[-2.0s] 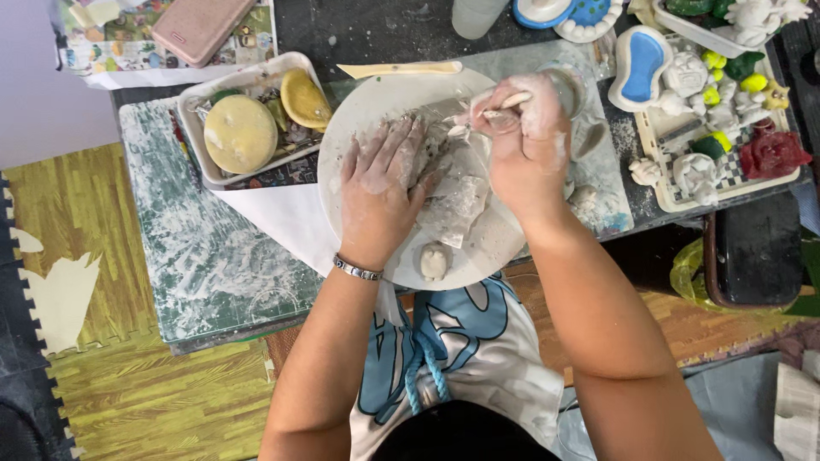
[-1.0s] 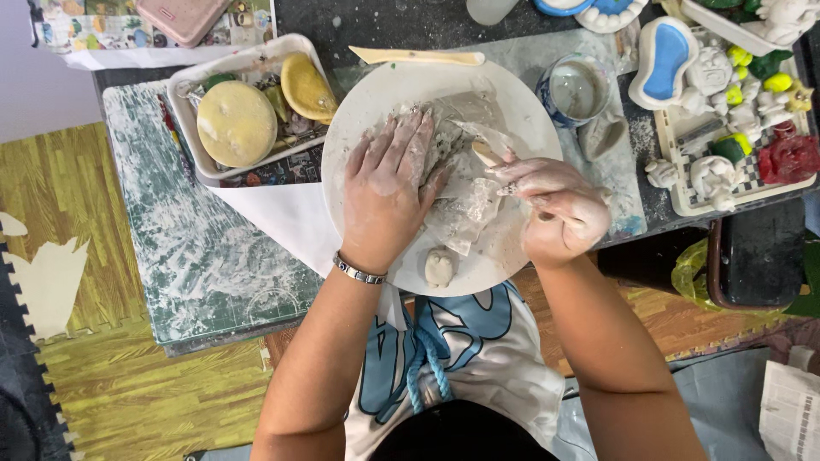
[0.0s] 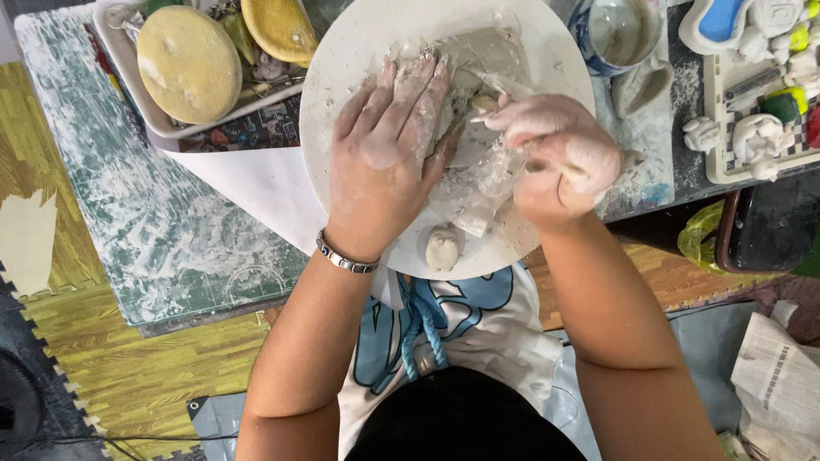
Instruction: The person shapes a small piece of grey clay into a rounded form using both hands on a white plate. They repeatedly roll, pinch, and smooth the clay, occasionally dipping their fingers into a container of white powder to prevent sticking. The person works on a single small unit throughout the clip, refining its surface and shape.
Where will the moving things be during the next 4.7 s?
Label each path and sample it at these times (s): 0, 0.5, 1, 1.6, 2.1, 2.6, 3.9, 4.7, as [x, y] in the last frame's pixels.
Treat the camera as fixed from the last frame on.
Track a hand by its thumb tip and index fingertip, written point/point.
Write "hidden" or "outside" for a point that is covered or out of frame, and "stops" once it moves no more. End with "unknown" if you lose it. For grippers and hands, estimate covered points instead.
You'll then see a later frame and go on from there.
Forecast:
wooden sculpting tool: [528, 138] [543, 108] [511, 123] [502, 171] [544, 174] [541, 165] [529, 163] [544, 162]
left hand: [447, 142]/[439, 74] [448, 141]/[441, 78] [449, 141]/[435, 73] [451, 136]/[421, 68] [442, 139]/[422, 64] [451, 131]/[430, 64] [441, 140]/[425, 66] [449, 141]/[427, 74]
right hand: [530, 160]/[531, 155] [550, 95]/[563, 93] [529, 107]/[520, 117] [491, 188]/[498, 193] [534, 223]/[550, 209] [546, 187]/[537, 178] [539, 184]/[537, 182] [555, 184]/[553, 173]

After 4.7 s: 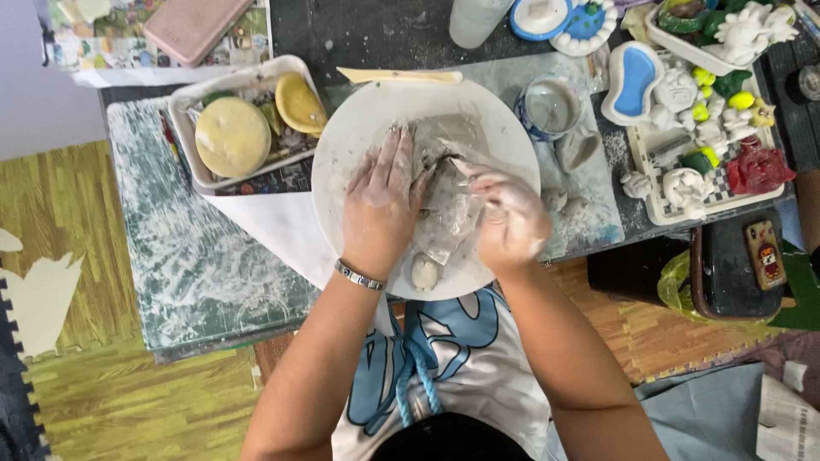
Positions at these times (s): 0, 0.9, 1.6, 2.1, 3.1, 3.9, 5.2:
wooden sculpting tool: [487, 186] [490, 194] [487, 218] [496, 197] [491, 202] [485, 188] [485, 188]
small piece of grey clay: hidden hidden hidden hidden [423, 195] [358, 224] [376, 242]
left hand: [423, 181]/[404, 134] [423, 183]/[403, 136] [425, 177]/[404, 133] [433, 183]/[404, 126] [426, 191]/[421, 175] [382, 215]/[382, 207] [399, 228]/[398, 224]
right hand: [496, 200]/[495, 195] [506, 190]/[501, 187] [518, 218]/[509, 217] [513, 200]/[508, 197] [528, 190]/[511, 192] [474, 205]/[493, 186] [449, 235]/[457, 209]

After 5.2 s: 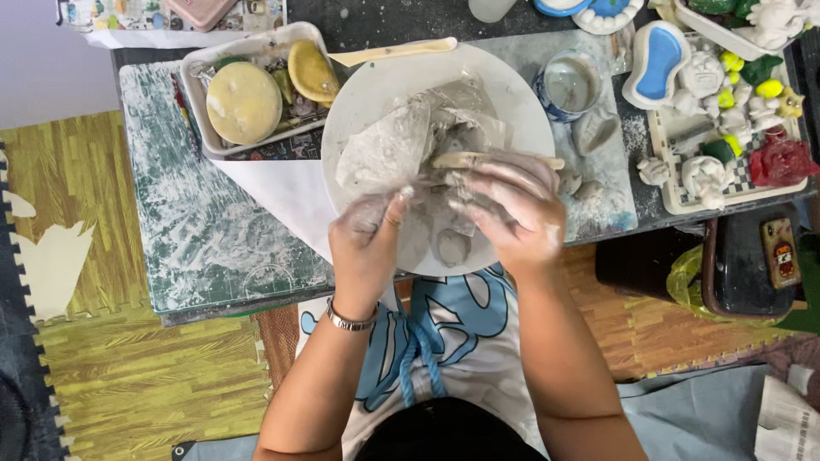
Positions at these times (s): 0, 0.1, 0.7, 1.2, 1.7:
small piece of grey clay: [382, 211] [403, 213] [446, 193] [456, 173] [437, 176]
left hand: [406, 197]/[406, 195] [421, 205]/[424, 208] [436, 196]/[450, 201] [448, 171]/[464, 172] [434, 167]/[444, 175]
right hand: [456, 207]/[466, 180] [459, 220]/[469, 188] [458, 207]/[467, 178] [476, 186]/[480, 162] [475, 173]/[487, 152]

